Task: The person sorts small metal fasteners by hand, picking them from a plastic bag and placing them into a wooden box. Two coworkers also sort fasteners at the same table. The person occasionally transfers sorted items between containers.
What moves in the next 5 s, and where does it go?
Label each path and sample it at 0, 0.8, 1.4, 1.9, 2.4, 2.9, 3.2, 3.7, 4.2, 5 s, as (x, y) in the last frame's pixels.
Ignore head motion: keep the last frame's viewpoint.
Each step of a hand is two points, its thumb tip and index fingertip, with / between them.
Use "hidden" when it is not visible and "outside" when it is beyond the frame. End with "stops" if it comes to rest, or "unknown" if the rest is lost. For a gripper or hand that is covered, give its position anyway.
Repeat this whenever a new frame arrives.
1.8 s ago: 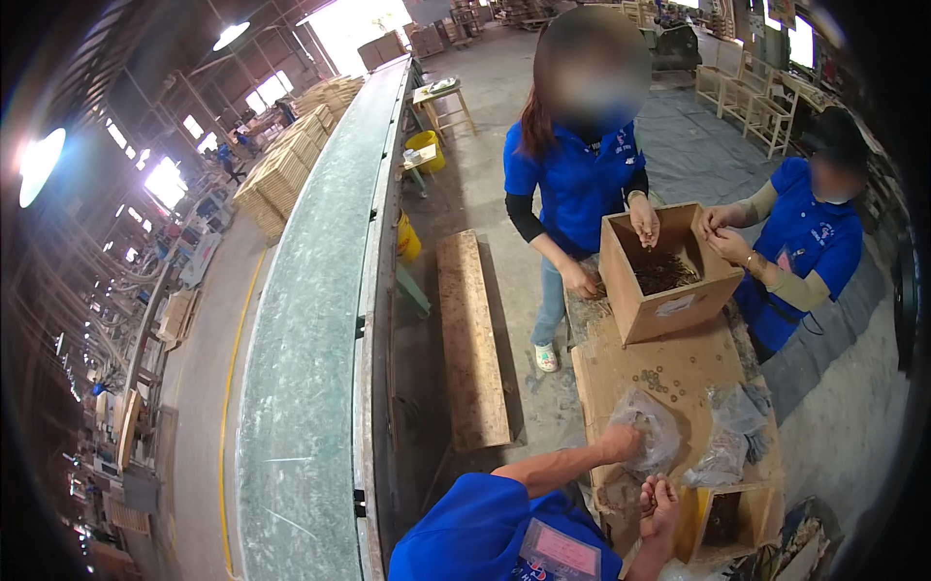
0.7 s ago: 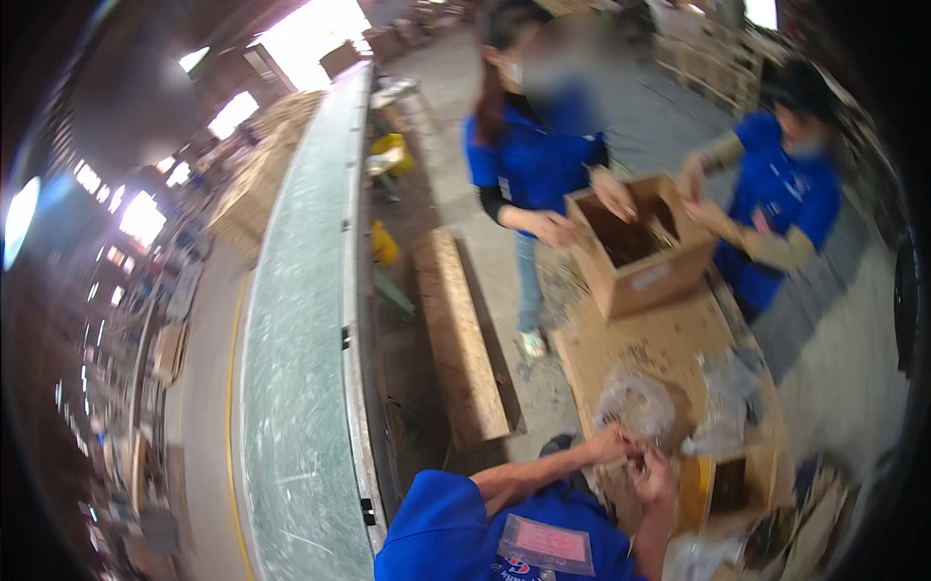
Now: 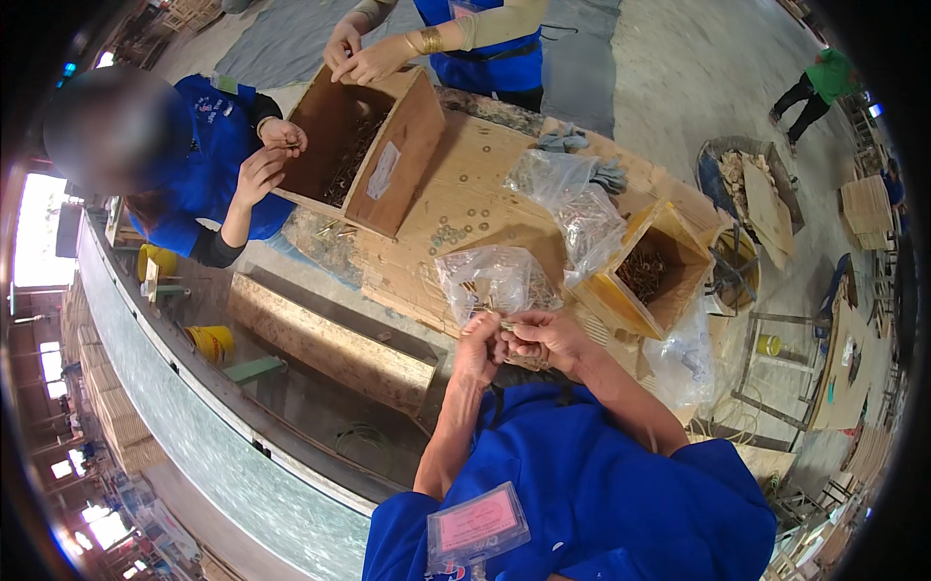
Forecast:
handful of brass screws and washers: (518, 337) (535, 343) (538, 345) (529, 337) (515, 343) (534, 344) (539, 328) (530, 329) (537, 342) (533, 340)
left hand: (492, 311)/(500, 320) (482, 289)/(476, 284) (531, 327)/(533, 321) (521, 327)/(526, 315) (488, 322)/(499, 319) (481, 294)/(477, 295) (481, 301)/(476, 299) (521, 320)/(523, 314) (530, 338)/(535, 325) (524, 328)/(528, 325)
right hand: (522, 329)/(511, 319) (540, 324)/(533, 322) (537, 320)/(528, 320) (531, 317)/(520, 318) (518, 329)/(509, 324) (541, 330)/(531, 326) (556, 313)/(542, 313) (536, 302)/(518, 315) (540, 309)/(519, 324) (530, 329)/(522, 329)

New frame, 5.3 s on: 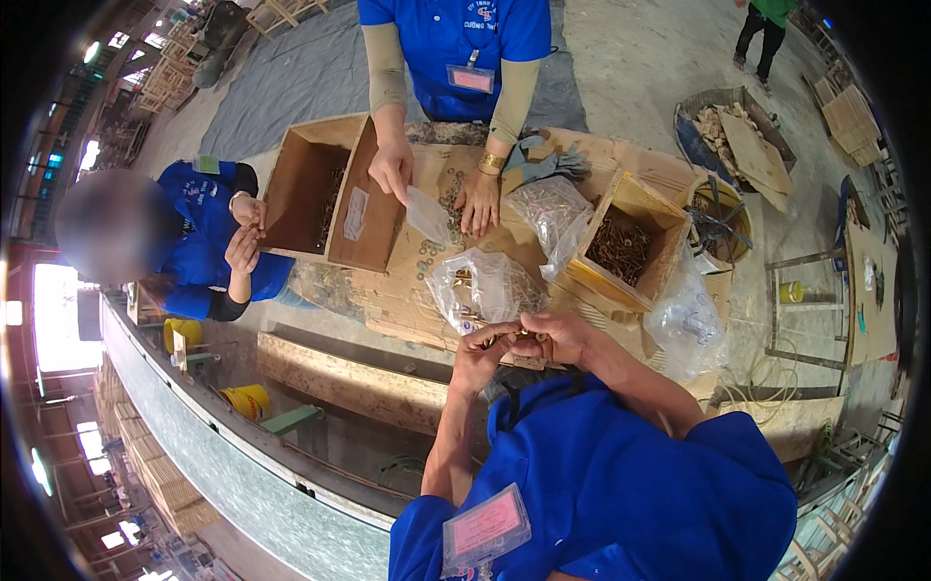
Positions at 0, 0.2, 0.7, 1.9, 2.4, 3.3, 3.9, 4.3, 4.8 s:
handful of brass screws and washers: (521, 338) (520, 341) (493, 328) hidden hidden hidden hidden hidden hidden
handful of brass screws and washers: hidden hidden hidden hidden hidden (466, 205) (504, 300) (527, 320) (542, 326)
left hand: (515, 334)/(519, 327) (516, 339)/(521, 331) (482, 326)/(494, 317) (351, 194)/(348, 182) (335, 200)/(334, 189) (439, 333)/(433, 324) (507, 309)/(494, 293) (459, 310)/(456, 286) (485, 320)/(491, 312)
right hand: (525, 318)/(511, 326) (534, 327)/(510, 333) (508, 330)/(501, 325) (503, 257)/(500, 265) (472, 222)/(474, 205) (462, 195)/(464, 202) (500, 286)/(494, 294) (533, 313)/(525, 314) (537, 305)/(524, 309)

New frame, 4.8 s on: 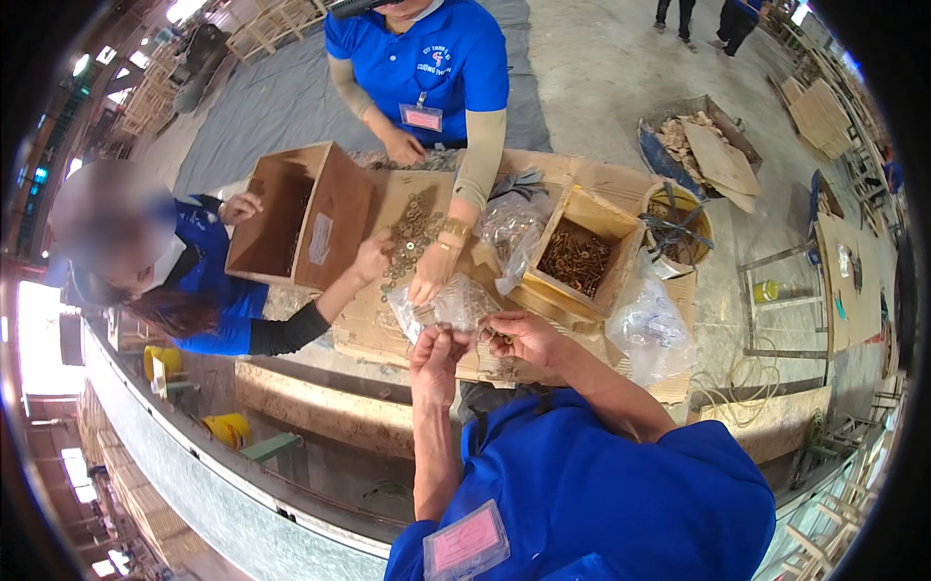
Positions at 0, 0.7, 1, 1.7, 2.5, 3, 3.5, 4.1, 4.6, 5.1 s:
handful of brass screws and washers: (499, 338) (500, 354) (485, 352) (497, 350) (488, 337) (495, 341) (494, 336) (492, 353) (503, 342) (501, 341)
left hand: (443, 335)/(449, 327) (488, 341)/(488, 325) (456, 335)/(473, 326) (439, 311)/(436, 316) (475, 348)/(477, 352) (476, 336)/(476, 344) (466, 322)/(478, 329) (402, 301)/(415, 305) (421, 307)/(420, 310) (481, 321)/(487, 317)
right hand: (494, 319)/(483, 324) (497, 332)/(486, 336) (481, 336)/(471, 338) (486, 334)/(479, 345) (486, 318)/(476, 319) (488, 323)/(477, 325) (490, 319)/(474, 318) (482, 332)/(470, 336) (496, 313)/(481, 322) (492, 323)/(486, 329)

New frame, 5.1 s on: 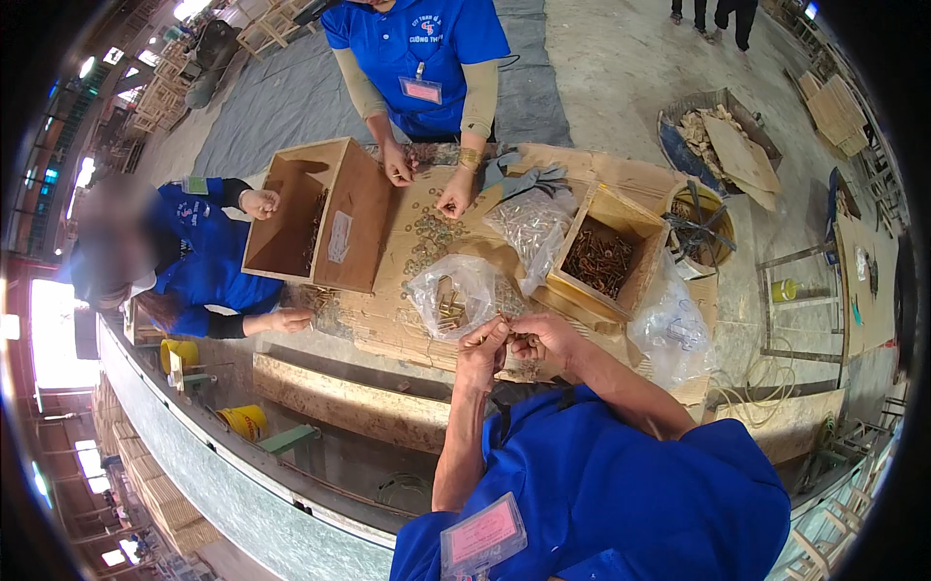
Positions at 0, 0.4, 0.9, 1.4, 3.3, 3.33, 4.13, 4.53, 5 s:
left hand: (504, 322)/(510, 317) (507, 324)/(515, 319) (501, 321)/(502, 312) (499, 325)/(494, 310) (506, 334)/(507, 317) (505, 336)/(507, 318) (446, 313)/(459, 316) (460, 296)/(456, 297) (467, 310)/(473, 309)
right hand: (514, 324)/(508, 330) (517, 328)/(511, 333) (511, 319)/(504, 325) (527, 312)/(513, 324) (510, 322)/(496, 326) (511, 321)/(497, 326) (503, 323)/(493, 319) (510, 325)/(503, 330) (513, 321)/(505, 322)

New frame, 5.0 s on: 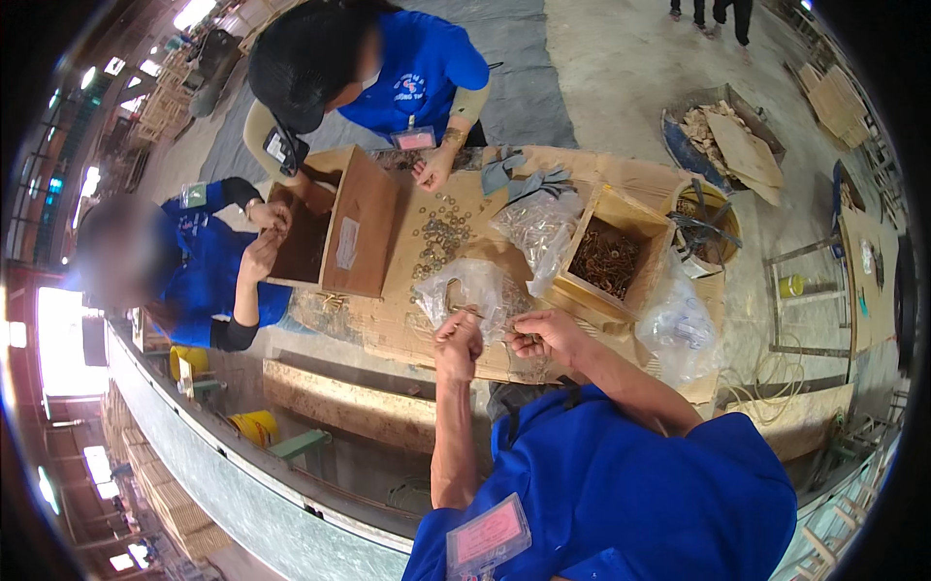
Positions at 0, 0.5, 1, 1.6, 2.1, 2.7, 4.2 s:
left hand: (472, 314)/(477, 312) (507, 325)/(504, 313) (456, 312)/(471, 312) (467, 312)/(464, 309) (505, 332)/(506, 338) (508, 328)/(507, 334) (447, 314)/(452, 311)

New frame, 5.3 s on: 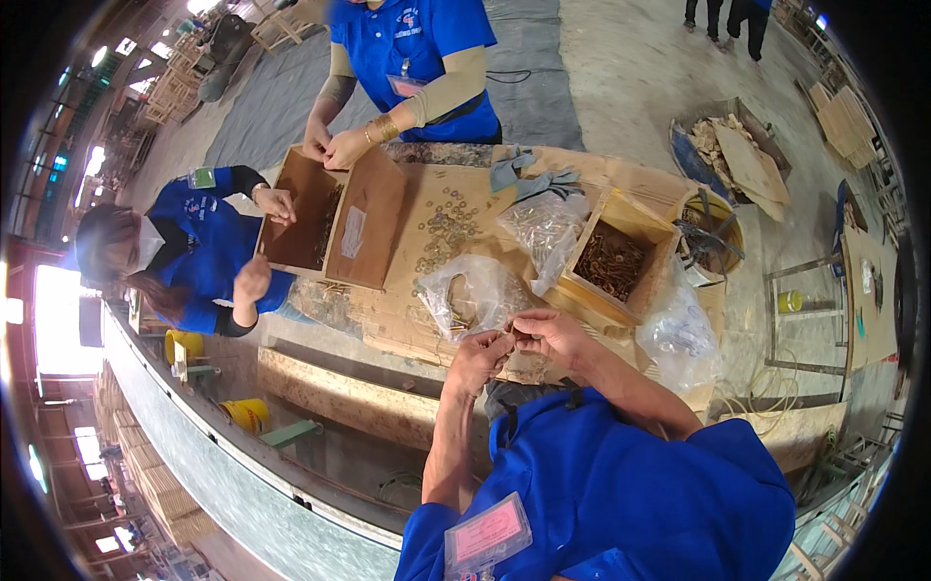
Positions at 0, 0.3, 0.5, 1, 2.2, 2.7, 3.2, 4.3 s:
left hand: (513, 335)/(509, 351) (520, 333)/(515, 346) (519, 326)/(516, 331) (498, 332)/(502, 326) (479, 307)/(469, 309) (506, 332)/(503, 338) (512, 330)/(515, 334) (506, 335)/(510, 327)
right hand: (520, 318)/(510, 319) (526, 317)/(516, 320) (521, 317)/(515, 320) (514, 344)/(512, 348) (524, 309)/(514, 308) (510, 316)/(500, 313) (521, 317)/(512, 314) (520, 337)/(516, 337)

